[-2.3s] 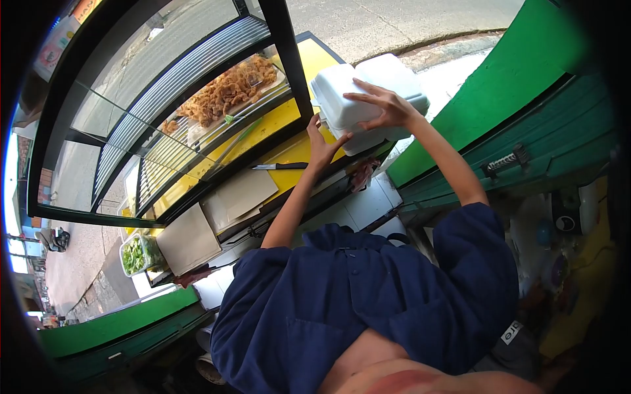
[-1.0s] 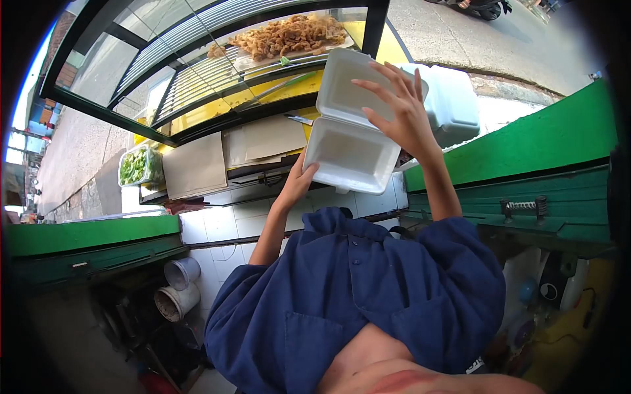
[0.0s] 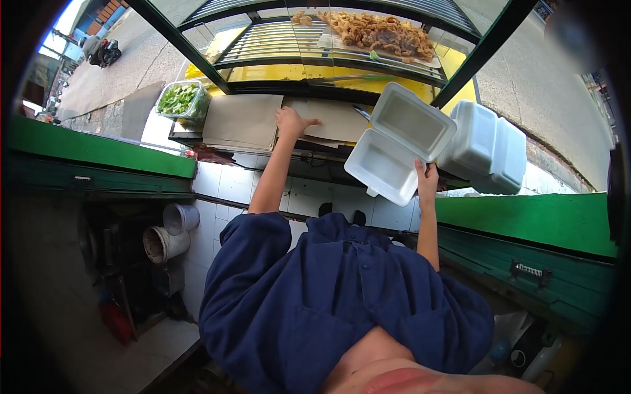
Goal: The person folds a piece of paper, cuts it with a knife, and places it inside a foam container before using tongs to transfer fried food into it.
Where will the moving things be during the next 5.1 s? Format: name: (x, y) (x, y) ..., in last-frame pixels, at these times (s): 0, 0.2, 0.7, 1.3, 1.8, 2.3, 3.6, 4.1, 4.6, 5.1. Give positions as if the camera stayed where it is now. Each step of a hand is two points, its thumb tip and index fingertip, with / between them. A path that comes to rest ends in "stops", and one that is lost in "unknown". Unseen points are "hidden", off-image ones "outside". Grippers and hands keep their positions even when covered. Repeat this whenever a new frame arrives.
white foam clamshell container: (399, 143) (395, 140) (392, 132) (433, 128) (505, 120) (505, 151) (449, 152) (449, 155) (447, 165) hidden
stack of white foam containers: (483, 148) (483, 148) (483, 148) (483, 148) (483, 148) (490, 163) (501, 144) (524, 139) (483, 137) (477, 146)
bunch of brown paper sheets: (330, 120) (331, 120) (272, 113) (251, 115) stops
left hand: (320, 123)/(285, 112) (318, 123)/(287, 114) (253, 112)/(242, 104) (301, 108)/(287, 88) (459, 133)/(464, 108) (469, 127)/(492, 134) (409, 153)/(422, 149) (407, 177)/(433, 156) (439, 173)/(451, 125) (459, 150)/(437, 111)
right hand: (417, 160)/(419, 154) (411, 156)/(412, 152) (405, 148)/(407, 145) (462, 150)/(475, 145) (531, 186)/(518, 162) (534, 180)/(521, 176) (497, 182)/(498, 176) (522, 179)/(524, 174) (492, 182)/(493, 175) (477, 186)/(471, 182)

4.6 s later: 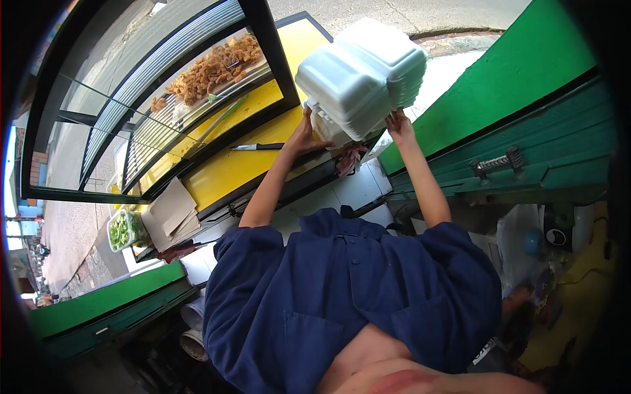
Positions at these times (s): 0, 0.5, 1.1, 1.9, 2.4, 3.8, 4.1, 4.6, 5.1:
white foam clamshell container: hidden hidden (349, 78) (349, 80) (350, 80) (351, 79) (352, 79) (350, 63) (369, 77)
stack of white foam containers: (361, 77) (354, 92) (353, 99) (367, 88) stops
left hand: (332, 145)/(308, 98) (321, 118)/(285, 100) (343, 105)/(320, 79) (343, 135)/(295, 101) (339, 133)/(292, 100) (334, 125)/(298, 101) (334, 124)/(298, 101) (333, 124)/(299, 102) (309, 135)/(269, 98)
right hand: (397, 109)/(394, 102) (381, 126)/(375, 126) (357, 76)/(359, 55) (355, 125)/(332, 100) (355, 120)/(335, 100) (351, 108)/(329, 90) (355, 110)/(329, 91) (357, 56)/(328, 60) (318, 109)/(310, 113)

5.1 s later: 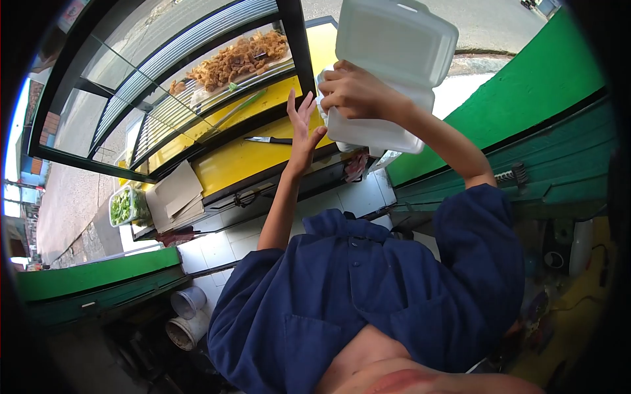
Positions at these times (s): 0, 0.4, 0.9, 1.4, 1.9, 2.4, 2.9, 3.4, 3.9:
white foam clamshell container: (389, 81) (293, 133) (236, 208) (171, 237) (167, 229) (199, 186) (237, 159) (246, 152) (242, 149)
brown paper liner sheet: hidden hidden (166, 198) (168, 192) (149, 180) (167, 198) (225, 190) (237, 181) (228, 176)
left hand: (327, 128)/(292, 90) (283, 189)/(261, 162) (221, 219)/(200, 219) (161, 253)/(153, 257) (157, 244)/(150, 247) (188, 204)/(193, 200) (206, 162)/(221, 160) (216, 155)/(224, 151) (218, 155)/(222, 150)
right hand: (338, 105)/(330, 109) (323, 124)/(303, 109) (256, 191)/(242, 182) (187, 167)/(189, 162) (181, 163)/(179, 163) (221, 188)/(216, 189) (280, 182)/(270, 185) (289, 176)/(280, 176) (283, 175)/(275, 174)

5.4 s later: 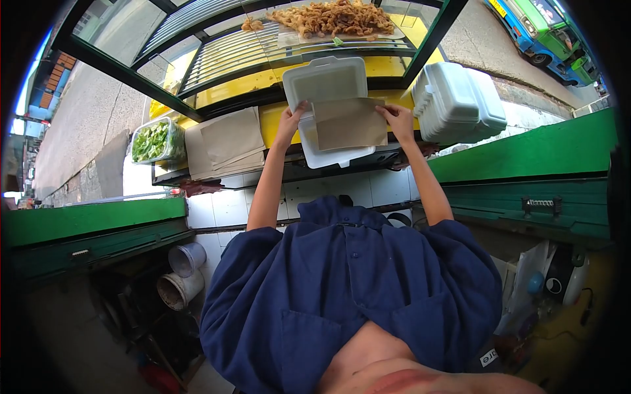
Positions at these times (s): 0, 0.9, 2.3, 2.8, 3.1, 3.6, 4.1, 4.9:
brown paper liner sheet: (350, 123) (334, 132) (331, 129) stops
left hand: (305, 103)/(309, 107) (301, 100)/(307, 98) (342, 143)/(337, 122) (332, 145)/(320, 126) (300, 130)/(290, 120) (295, 127)/(295, 125) (328, 143)/(325, 137) (334, 146)/(330, 125)
right hand: (377, 108)/(380, 108) (359, 115)/(366, 118) (353, 118)/(355, 113) (342, 136)/(342, 125) (331, 144)/(323, 123) (301, 137)/(311, 130) (327, 128)/(320, 121) (359, 112)/(357, 106)

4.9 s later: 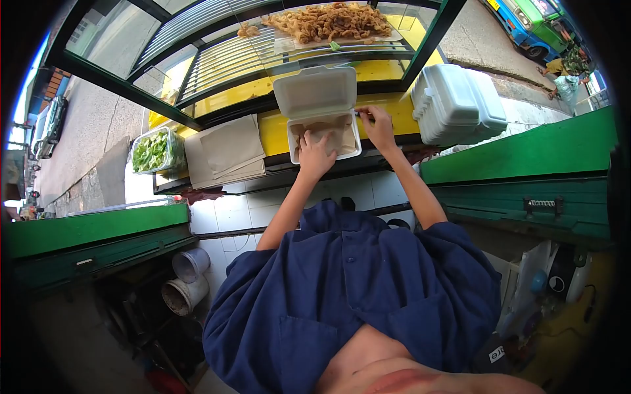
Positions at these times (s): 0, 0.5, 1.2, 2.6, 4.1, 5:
white foam clamshell container: (320, 116) (305, 118) (314, 124) (306, 115) (318, 119) (279, 137)
brown paper liner sheet: (325, 136) (311, 138) (317, 150) (310, 136) (325, 144) (289, 163)
black-handled knife: (364, 114) (371, 110) (255, 126) (234, 147) stops
sliding glass door panel: (340, 37) (340, 37) (340, 37) (340, 37) (346, 19) (338, 7)
left hand: (334, 153)/(330, 132) (322, 153)/(317, 134) (329, 164)/(314, 146) (324, 165)/(312, 151) (294, 134)/(287, 115) (256, 157)/(246, 139)
right hand: (358, 118)/(356, 111) (386, 120)/(390, 113) (276, 119)/(270, 112) (306, 141)/(299, 131) (415, 43)/(419, 30) (372, 20)/(364, 18)

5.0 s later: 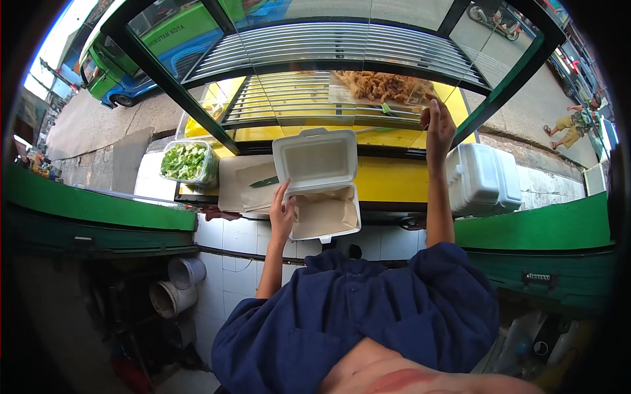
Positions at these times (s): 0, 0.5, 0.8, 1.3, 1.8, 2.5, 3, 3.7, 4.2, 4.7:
white foam clamshell container: (319, 186) (308, 175) (303, 175) (308, 178) (333, 183) (339, 186) (338, 185) (331, 185) (336, 188) (340, 190)
brown paper liner sheet: (323, 213) (311, 202) (306, 201) (311, 204) (338, 210) (343, 212) (343, 211) (337, 211) (340, 214) (344, 216)
metal tongs with green grips: (373, 131) (373, 131) (373, 131) (373, 131) (380, 130) (413, 178) (407, 167) (414, 133) (391, 104) (389, 100)
sliding glass door panel: (409, 84) (348, 76) (300, 75) (285, 84) stops
left hand: (293, 199)/(288, 180) (281, 188)/(280, 172) (277, 186)/(275, 171) (283, 189)/(283, 175) (308, 196)/(308, 183) (314, 198)/(315, 186) (314, 197)/(314, 185) (307, 197)/(308, 186) (311, 200)/(312, 188) (314, 202)/(317, 191)
right hand: (434, 102)/(426, 97) (367, 94)/(359, 91) (338, 94)/(333, 88) (374, 146)/(371, 143) (381, 132)/(388, 125) (406, 198)/(415, 195) (400, 182)/(424, 160) (419, 157)/(433, 140) (404, 119)/(410, 108) (406, 112)/(407, 101)

